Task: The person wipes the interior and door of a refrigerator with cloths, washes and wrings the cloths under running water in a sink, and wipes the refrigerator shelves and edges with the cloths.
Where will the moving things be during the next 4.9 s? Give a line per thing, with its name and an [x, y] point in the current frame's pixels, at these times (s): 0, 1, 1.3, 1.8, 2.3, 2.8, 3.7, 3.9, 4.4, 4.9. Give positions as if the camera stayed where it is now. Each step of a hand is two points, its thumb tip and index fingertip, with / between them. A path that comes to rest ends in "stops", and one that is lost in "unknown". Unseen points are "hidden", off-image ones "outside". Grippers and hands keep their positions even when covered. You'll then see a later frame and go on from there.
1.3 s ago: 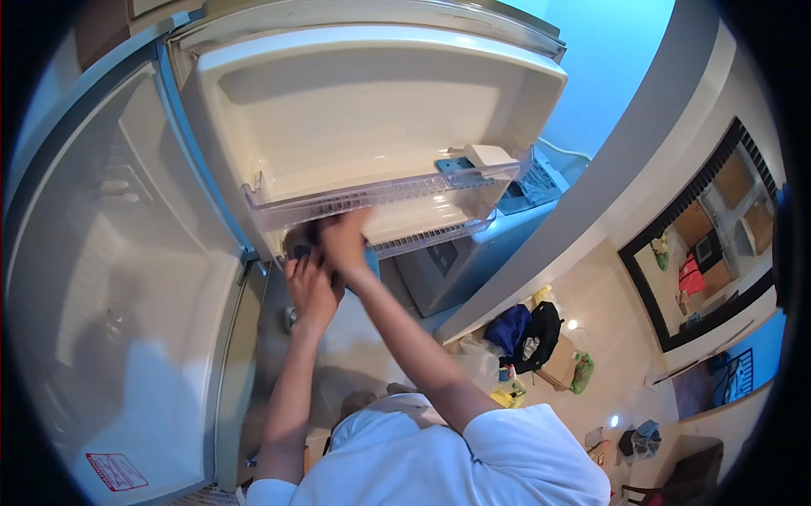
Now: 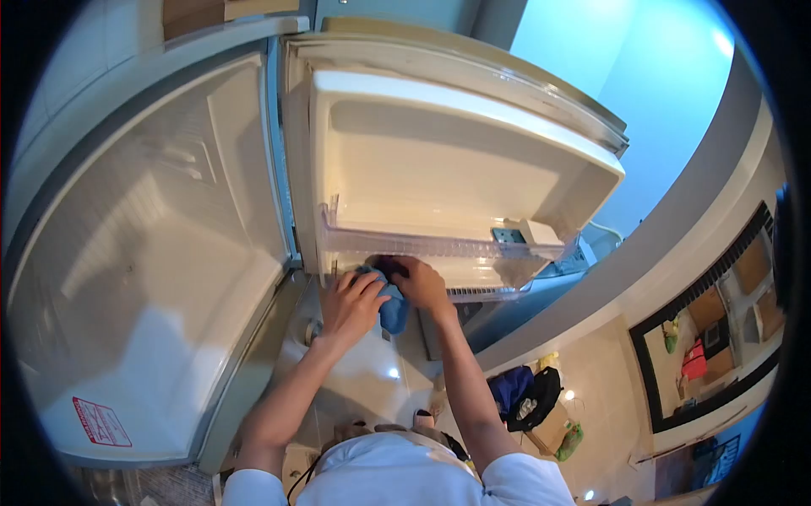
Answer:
blue cloth: [389, 304] [424, 185] [355, 175] [517, 188] [437, 205] [344, 144] [360, 133] [363, 190] [391, 212] [374, 260]
dark purple cloth: [385, 266] [394, 273] [395, 273] [392, 274] [399, 272] [397, 273] [399, 271] [402, 269] [497, 212] [347, 163]
left hand: [384, 298]/[377, 282] [415, 214]/[444, 215] [352, 202]/[372, 196] [513, 200]/[527, 201] [421, 223]/[440, 222] [389, 184]/[385, 174] [354, 153]/[381, 119] [353, 200]/[363, 174] [383, 209]/[380, 193] [364, 238]/[355, 229]
right hand: [396, 273]/[397, 253] [405, 274]/[411, 258] [406, 275]/[412, 259] [401, 275]/[409, 258] [409, 274]/[415, 256] [411, 274]/[413, 257] [410, 271]/[414, 254] [415, 267]/[418, 251] [506, 212]/[510, 192] [345, 152]/[349, 132]

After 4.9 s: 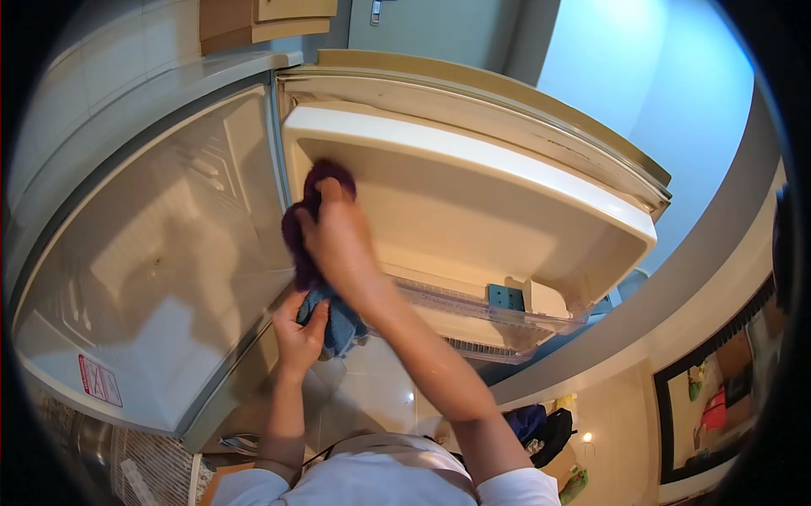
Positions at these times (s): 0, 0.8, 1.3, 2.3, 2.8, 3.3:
blue cloth: [333, 319] [353, 308] [324, 306] [327, 280] [301, 296] [316, 325]
dark purple cloth: [310, 218] [405, 262] [397, 267] [378, 194] [508, 271] [367, 229]
left hand: [325, 296]/[320, 282] [346, 295]/[340, 278] [317, 296]/[311, 276] [317, 266]/[314, 249] [281, 280]/[283, 262] [295, 310]/[288, 297]
right hand: [308, 205]/[317, 181] [405, 223]/[396, 214] [404, 231]/[403, 231] [375, 211]/[382, 160] [524, 261]/[531, 254] [402, 236]/[402, 206]

